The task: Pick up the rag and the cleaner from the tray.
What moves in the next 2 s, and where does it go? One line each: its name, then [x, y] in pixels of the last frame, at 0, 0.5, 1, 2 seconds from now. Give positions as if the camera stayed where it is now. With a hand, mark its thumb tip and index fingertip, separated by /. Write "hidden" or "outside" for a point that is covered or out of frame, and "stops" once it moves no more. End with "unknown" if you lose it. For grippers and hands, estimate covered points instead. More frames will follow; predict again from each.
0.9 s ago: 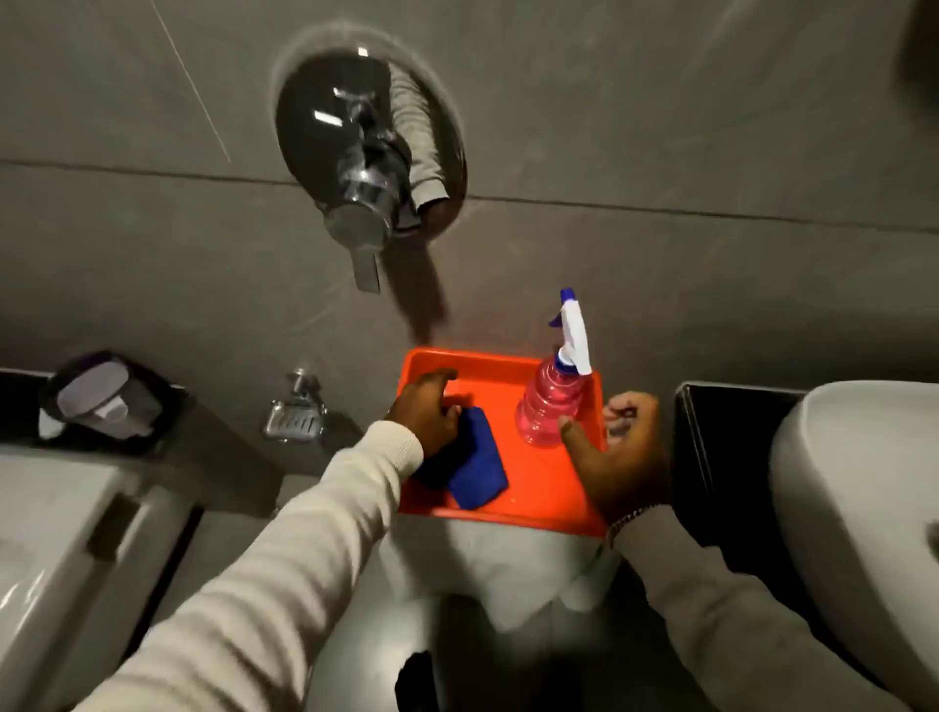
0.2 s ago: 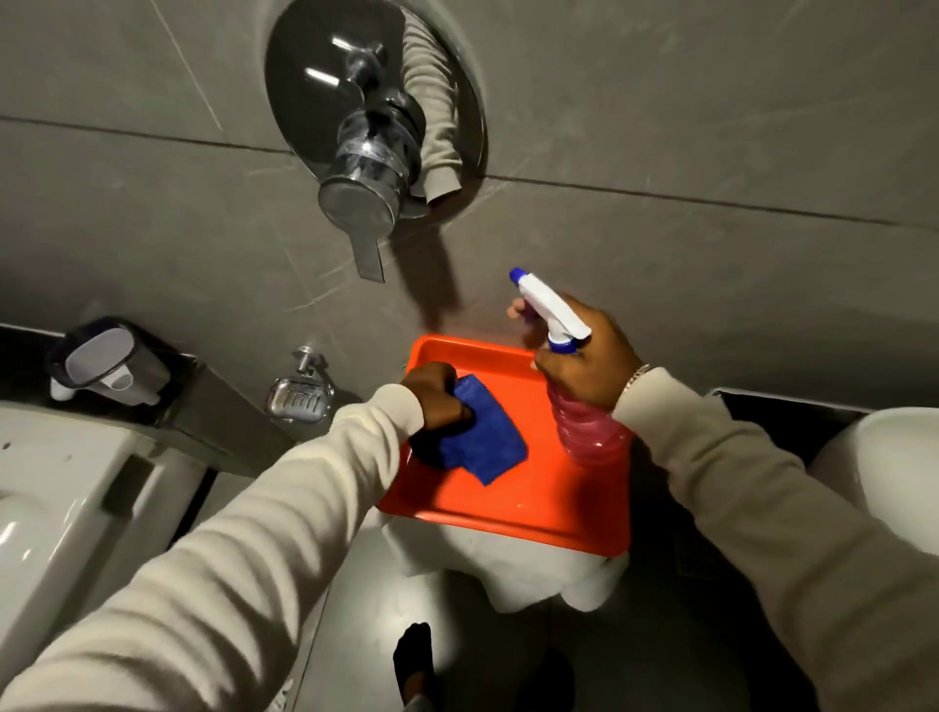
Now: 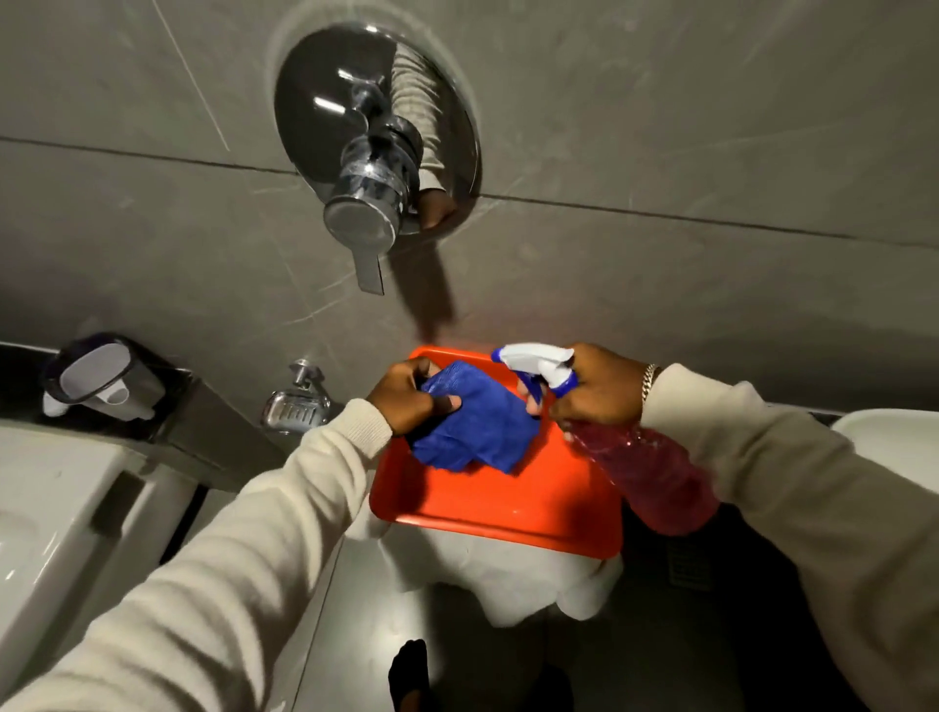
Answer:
blue rag: [474, 420] [487, 442] [473, 454] [463, 483]
pink spray bottle: [624, 448] [651, 508] [657, 540] [557, 386]
left hand: [461, 404]/[445, 389] [471, 433]/[451, 390] [457, 443]/[433, 390] [437, 471]/[440, 436]
right hand: [555, 414]/[505, 359] [531, 482]/[537, 428] [541, 512]/[546, 452] [535, 359]/[572, 329]

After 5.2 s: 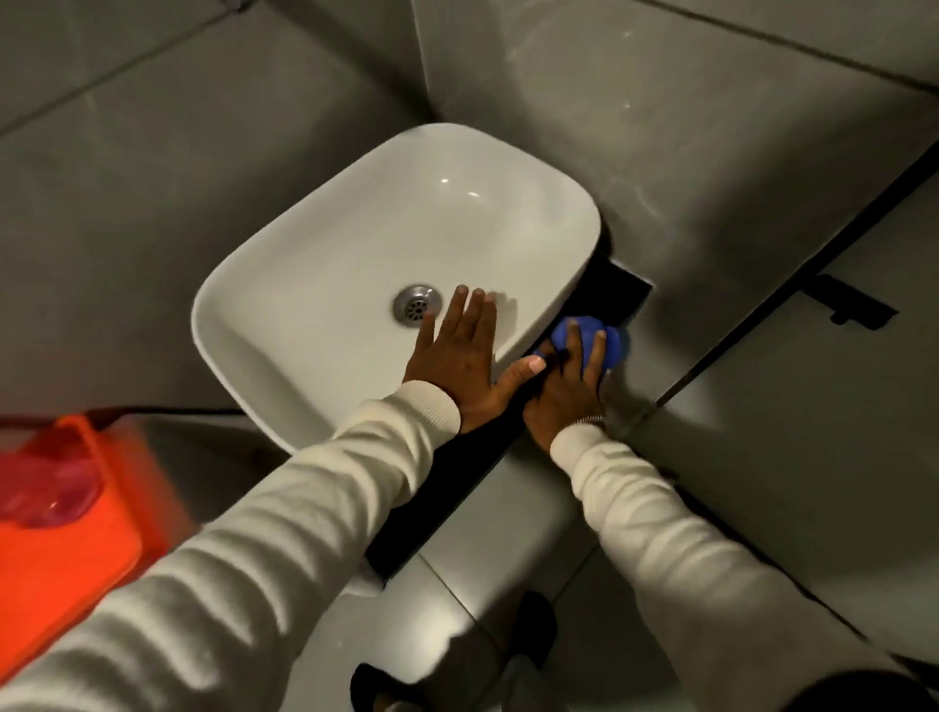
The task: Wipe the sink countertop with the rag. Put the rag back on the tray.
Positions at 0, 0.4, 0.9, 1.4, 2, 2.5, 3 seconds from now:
blue rag: [590, 346] [421, 505] [368, 506] [259, 427] [246, 345] [83, 531] outside
left hand: [534, 361]/[490, 292] [417, 435]/[377, 340] [244, 334]/[243, 266] [237, 306]/[267, 242] [163, 326]/[152, 293] [76, 526]/[114, 502] outside
right hand: [529, 383]/[543, 340] [372, 546]/[391, 516] [337, 540]/[362, 495] [244, 487]/[244, 419] [211, 391]/[200, 339] [91, 559]/[72, 483] outside

